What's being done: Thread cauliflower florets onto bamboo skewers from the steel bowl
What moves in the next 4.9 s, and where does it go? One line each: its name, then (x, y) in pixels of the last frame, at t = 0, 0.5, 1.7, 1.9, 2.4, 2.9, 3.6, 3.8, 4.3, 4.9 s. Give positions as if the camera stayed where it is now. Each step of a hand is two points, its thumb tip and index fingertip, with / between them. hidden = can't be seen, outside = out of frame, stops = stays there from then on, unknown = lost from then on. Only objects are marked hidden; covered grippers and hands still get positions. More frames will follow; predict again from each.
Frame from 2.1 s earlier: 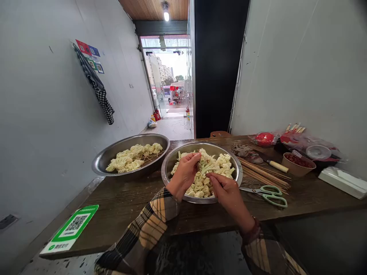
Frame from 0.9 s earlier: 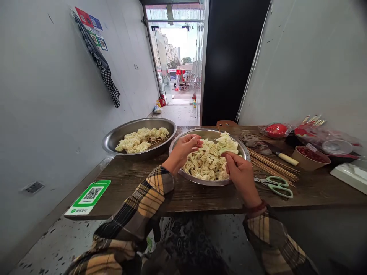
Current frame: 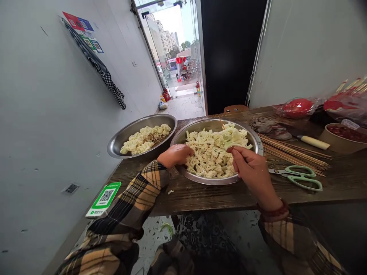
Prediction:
bamboo skewer with cauliflower florets: (230, 139) (224, 141) (211, 154) (211, 151) (209, 152) stops
left hand: (185, 161)/(191, 159) (199, 144)/(198, 140) (202, 147)/(200, 141) (200, 146)/(200, 136) (190, 141)/(192, 138) (191, 141)/(191, 137) (190, 141)/(187, 137) (190, 141)/(187, 138) (194, 144)/(191, 141) (189, 140)/(189, 140)
right hand: (233, 152)/(225, 151) (231, 152)/(224, 152) (218, 164)/(214, 167) (218, 161)/(214, 163) stops

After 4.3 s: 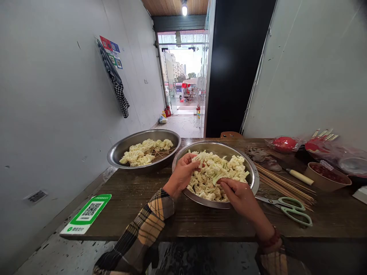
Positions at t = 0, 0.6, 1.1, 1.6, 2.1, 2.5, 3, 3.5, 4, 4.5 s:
cauliflower floret with pale stem: (198, 159) (198, 160) (197, 160) (198, 161) (197, 163) (197, 164) (202, 166) (208, 166) (213, 166) (211, 167)
left hand: (203, 163)/(199, 159) (199, 159)/(198, 158) (198, 158)/(198, 158) (199, 159)/(198, 160) (201, 160)/(197, 161) (202, 162)/(199, 163) (204, 161)/(207, 163) (210, 161)/(208, 165) (211, 161)/(211, 165) (210, 165)/(208, 166)

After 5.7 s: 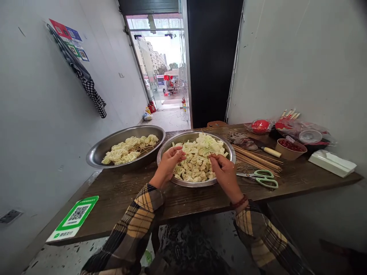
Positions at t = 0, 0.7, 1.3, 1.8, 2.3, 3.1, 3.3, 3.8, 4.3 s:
left hand: (184, 149)/(183, 149) (187, 153)/(186, 153) (192, 170)/(195, 173) (192, 163)/(191, 164) (184, 152)/(181, 150) (195, 167)/(201, 170) (197, 162)/(200, 164) (190, 150)/(190, 148) (193, 159)/(190, 161)

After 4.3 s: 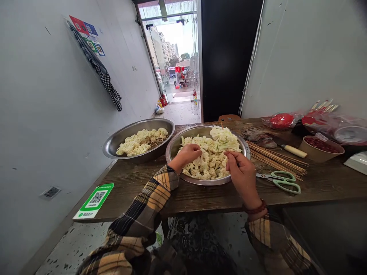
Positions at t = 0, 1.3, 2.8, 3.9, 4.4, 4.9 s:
bamboo skewer with cauliflower florets: (224, 142) (223, 142) (206, 155) stops
cauliflower floret with pale stem: (220, 134) (220, 135) (201, 149) (200, 150) (203, 149) (203, 150)
small white cauliflower floret: (200, 154) (200, 144) (193, 139) (195, 140) stops
left hand: (202, 154)/(199, 156) (201, 148)/(201, 143) (191, 136)/(187, 141) (191, 138)/(191, 142) (192, 140)/(192, 143) (194, 141)/(193, 143)
right hand: (230, 155)/(224, 154) (230, 156)/(224, 155) (215, 166)/(211, 169) (213, 164)/(210, 164) stops

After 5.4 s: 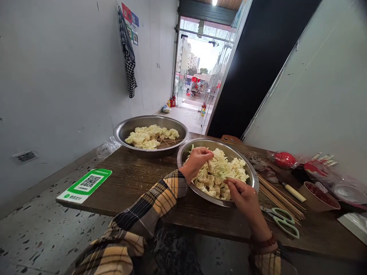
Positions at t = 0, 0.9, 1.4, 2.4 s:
bamboo skewer with cauliflower florets: (221, 172) (223, 170) (225, 169) (227, 167)
cauliflower floret with pale stem: (218, 166) (221, 165) (224, 164) (225, 162)
left hand: (214, 157)/(213, 157) (221, 155)/(223, 157) (224, 157)/(223, 160) (215, 150)/(215, 152)

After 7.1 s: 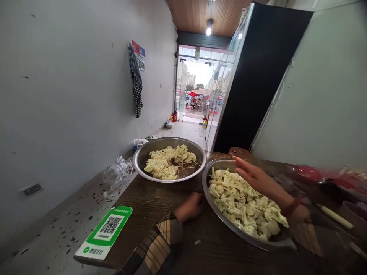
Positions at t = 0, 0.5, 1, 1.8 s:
left hand: (207, 207)/(212, 204) (211, 196)/(206, 192) (231, 186)/(222, 179) (277, 177)/(274, 177)
right hand: (237, 170)/(232, 156) (353, 214)/(336, 207) (297, 213)/(293, 209) (290, 206)/(289, 207)

